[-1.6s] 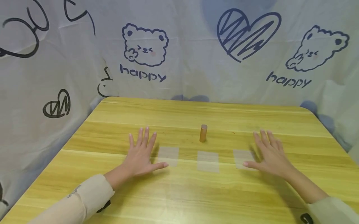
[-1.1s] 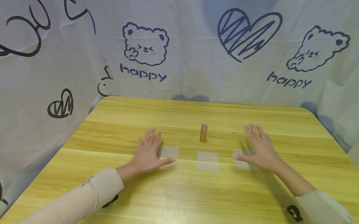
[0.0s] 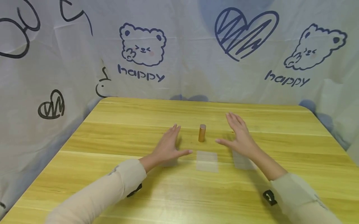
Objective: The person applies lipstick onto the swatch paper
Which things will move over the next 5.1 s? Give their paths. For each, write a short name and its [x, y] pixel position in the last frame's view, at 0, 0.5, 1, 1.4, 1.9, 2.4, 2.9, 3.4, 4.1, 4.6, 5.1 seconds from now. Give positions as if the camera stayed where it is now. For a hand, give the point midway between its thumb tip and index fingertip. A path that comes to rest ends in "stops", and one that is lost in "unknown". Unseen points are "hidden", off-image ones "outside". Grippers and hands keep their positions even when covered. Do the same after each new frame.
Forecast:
rose-gold lipstick tube: [201, 138] [201, 138] [201, 138] [202, 135] [202, 136] [201, 135] [202, 134] [202, 136] [200, 144] [197, 148] [195, 150]
rose-gold lipstick cap: [203, 129] [203, 129] [203, 129] [203, 129] [203, 128] [202, 128] [204, 127] [206, 129] [208, 138] [208, 146] [208, 150]
left hand: [184, 136] [193, 135] [199, 133] [201, 132] [201, 134] [201, 137] [201, 134] [201, 136] [197, 146] [194, 148] [194, 150]
right hand: [218, 125] [212, 122] [205, 122] [201, 123] [201, 125] [199, 127] [201, 125] [203, 126] [206, 136] [206, 145] [205, 150]

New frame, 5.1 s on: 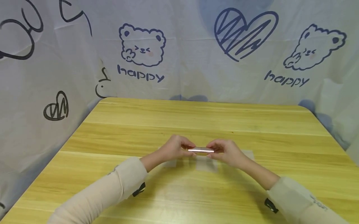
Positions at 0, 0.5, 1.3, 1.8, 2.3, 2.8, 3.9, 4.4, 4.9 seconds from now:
rose-gold lipstick tube: [195, 151] [196, 151] [198, 155] [197, 155] [198, 155] [198, 155] [190, 145] [191, 142] [191, 142]
rose-gold lipstick cap: [208, 151] [209, 153] [211, 155] [211, 156] [211, 155] [211, 155] [219, 136] [213, 134] [211, 135]
left hand: [194, 150] [195, 151] [196, 154] [196, 154] [196, 154] [196, 154] [184, 146] stops
right hand: [205, 150] [202, 152] [205, 156] [205, 155] [205, 156] [205, 156] [214, 136] [209, 134] [208, 135]

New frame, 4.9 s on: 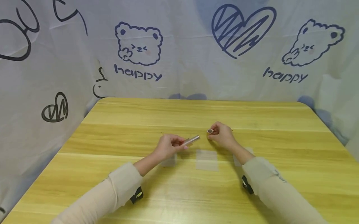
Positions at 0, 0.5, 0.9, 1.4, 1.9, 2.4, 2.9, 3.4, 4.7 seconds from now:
rose-gold lipstick tube: [190, 141] [190, 141] [191, 140] [192, 139] [195, 138] [198, 141] [199, 141] stops
left hand: [186, 143] [186, 143] [186, 143] [189, 143] [191, 143] [194, 145] [196, 144] [197, 146] [198, 147]
right hand: [207, 133] [208, 132] [212, 128] [204, 130] [199, 132] [196, 134] [196, 135] [195, 137] [196, 138]

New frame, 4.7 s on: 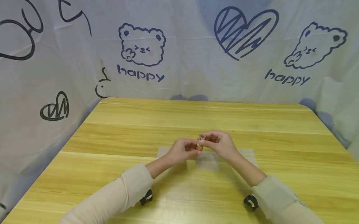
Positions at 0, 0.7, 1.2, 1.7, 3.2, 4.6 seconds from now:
rose-gold lipstick tube: [200, 144] [200, 144] [202, 145] [202, 144] [202, 143] [193, 139]
left hand: [199, 148] [199, 147] [201, 147] [199, 148] [200, 147] [191, 144]

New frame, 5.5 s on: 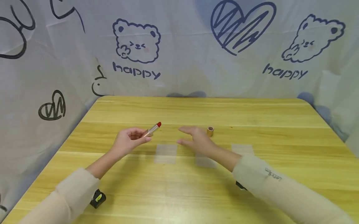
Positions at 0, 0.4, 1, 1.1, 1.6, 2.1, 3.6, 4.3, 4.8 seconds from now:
rose-gold lipstick tube: [150, 131] [147, 130] [148, 141] [149, 142] [151, 146] [155, 147] [162, 146] stops
left hand: [149, 136] [144, 135] [147, 143] [147, 144] [150, 147] [154, 147] [162, 145] stops
right hand: [177, 134] [174, 140] [171, 150] [171, 150] stops

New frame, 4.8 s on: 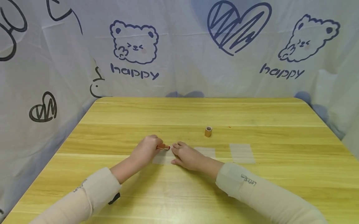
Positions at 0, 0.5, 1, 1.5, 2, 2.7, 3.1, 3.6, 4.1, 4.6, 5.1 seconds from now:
rose-gold lipstick tube: [162, 147] [162, 148] [160, 149] [158, 151] [156, 154] [153, 157] [152, 160] [151, 161] [153, 153] [154, 148] [155, 148]
left hand: [162, 147] [161, 148] [159, 150] [156, 152] [155, 155] [152, 158] [150, 159] [150, 160] [153, 152] [154, 147] [155, 147]

